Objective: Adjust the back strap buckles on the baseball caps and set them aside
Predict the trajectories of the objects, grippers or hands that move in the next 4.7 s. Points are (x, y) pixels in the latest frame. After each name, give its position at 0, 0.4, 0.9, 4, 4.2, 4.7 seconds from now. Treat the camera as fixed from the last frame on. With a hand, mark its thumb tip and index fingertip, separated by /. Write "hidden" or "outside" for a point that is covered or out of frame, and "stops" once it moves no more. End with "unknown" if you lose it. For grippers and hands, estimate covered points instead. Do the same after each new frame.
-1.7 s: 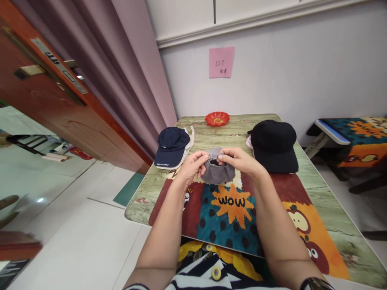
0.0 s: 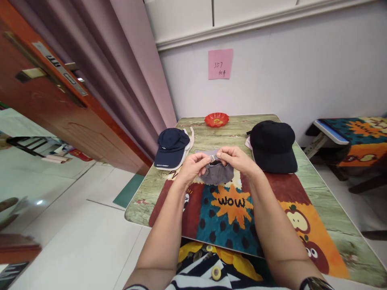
grey "Always" baseball cap: (216, 171) (217, 171) (215, 168) (223, 163) (265, 112) (272, 139)
right hand: (216, 154)/(222, 162) (216, 153)/(222, 162) (221, 155)/(224, 163) (237, 169)/(238, 161) (282, 126)/(285, 115) (284, 157)/(287, 154)

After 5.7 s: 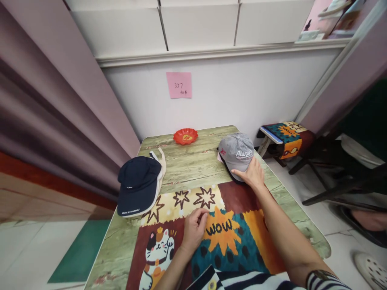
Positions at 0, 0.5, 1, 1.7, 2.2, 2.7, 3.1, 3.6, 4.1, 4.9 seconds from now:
grey "Always" baseball cap: (237, 154) (237, 156) (236, 155) (240, 161) stops
navy blue baseball cap: (138, 183) (138, 183) (138, 183) (138, 183) (140, 185) (132, 180) (161, 178) (198, 191) (196, 198) (196, 184)
left hand: (207, 214)/(209, 215) (207, 216)/(211, 219) (205, 217)/(207, 217) (126, 182)/(121, 180) (123, 175)/(123, 177) (112, 166)/(111, 168) (140, 164)/(136, 167) (163, 175)/(171, 178) (146, 186)/(170, 175) (180, 184)/(179, 177)
right hand: (233, 167)/(253, 155) (233, 169)/(253, 158) (232, 170)/(254, 158) (196, 183)/(196, 182) (194, 183)/(193, 184) (194, 184)/(193, 185) (196, 176)/(182, 179) (213, 166)/(195, 169) (214, 168)/(199, 170) (209, 180)/(206, 172)

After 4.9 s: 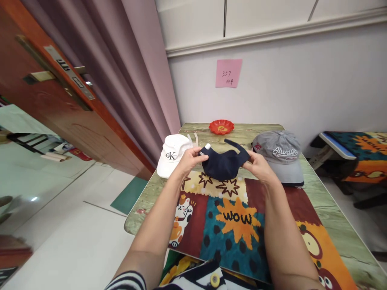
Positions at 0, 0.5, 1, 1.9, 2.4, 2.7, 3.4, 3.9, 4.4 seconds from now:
navy blue baseball cap: (223, 164) (222, 171) (223, 172) (222, 178) (222, 177) (221, 177) (220, 172) stops
left hand: (209, 157)/(209, 153) (213, 164)/(212, 163) (212, 165)/(213, 157) (219, 168)/(219, 159) (219, 167)/(214, 169) (221, 166)/(216, 167) (208, 162)/(206, 163) (212, 163)/(210, 164) (214, 163)/(211, 163)
right hand: (237, 163)/(235, 156) (230, 168)/(230, 169) (231, 156)/(232, 159) (217, 165)/(217, 166) (219, 160)/(224, 167) (216, 161)/(218, 163) (222, 159)/(220, 163) (221, 162)/(222, 166) (220, 164)/(222, 168)

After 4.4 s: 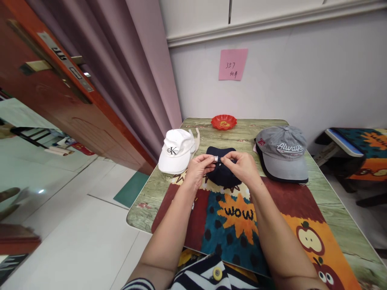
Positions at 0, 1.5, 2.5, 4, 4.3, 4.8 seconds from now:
left hand: (216, 158)/(213, 159) (216, 158)/(213, 159) (221, 163)/(218, 161) (221, 163)/(219, 165) (222, 162)/(218, 165) (217, 162)/(214, 166)
right hand: (223, 159)/(224, 164) (231, 157)/(230, 161) (224, 162)/(223, 165) (222, 163)/(222, 167) (222, 162)/(222, 167) (227, 164)/(229, 170)

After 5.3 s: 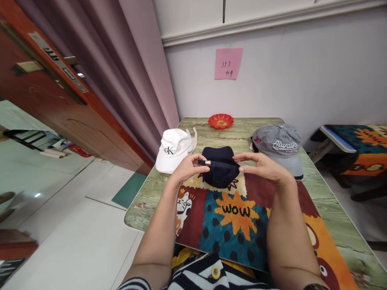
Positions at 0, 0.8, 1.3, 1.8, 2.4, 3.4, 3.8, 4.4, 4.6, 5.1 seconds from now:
navy blue baseball cap: (220, 168) (220, 172) (216, 171) (226, 168) (213, 147) (300, 123) (291, 136) (283, 142) (281, 141) (279, 141)
left hand: (210, 170)/(207, 164) (193, 148)/(196, 147) (181, 148)/(202, 143) (201, 153)/(208, 157) (190, 145)/(192, 138) (226, 173)/(225, 172) stops
right hand: (239, 169)/(233, 160) (242, 159)/(233, 156) (237, 143)/(228, 144) (246, 142)/(239, 141) (242, 164)/(235, 149) (320, 145)/(322, 139) (312, 154)/(314, 152) (308, 160)/(309, 155) (317, 156)/(324, 153) (270, 157)/(300, 149)

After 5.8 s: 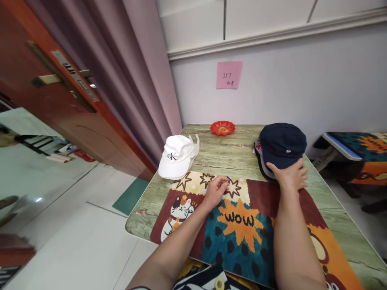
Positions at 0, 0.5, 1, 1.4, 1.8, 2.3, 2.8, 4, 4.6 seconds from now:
white CK baseball cap: (177, 155) (179, 156) (176, 155) (187, 142) (226, 165) (231, 170) (228, 174) stops
left hand: (229, 183)/(229, 182) (170, 144)/(164, 143) (165, 145)/(165, 145) (176, 132)/(174, 133) (208, 149)/(205, 151) (193, 151)/(218, 151) (191, 148)/(214, 148) (215, 162)/(214, 162) (218, 169)/(220, 163)
right hand: (268, 163)/(302, 159) (272, 149)/(290, 142) (241, 154)/(241, 155) (231, 155)/(227, 153) (246, 147)/(228, 144) (262, 146)/(232, 141) (256, 148)/(231, 146) (228, 175)/(229, 175) (234, 162)/(230, 158)

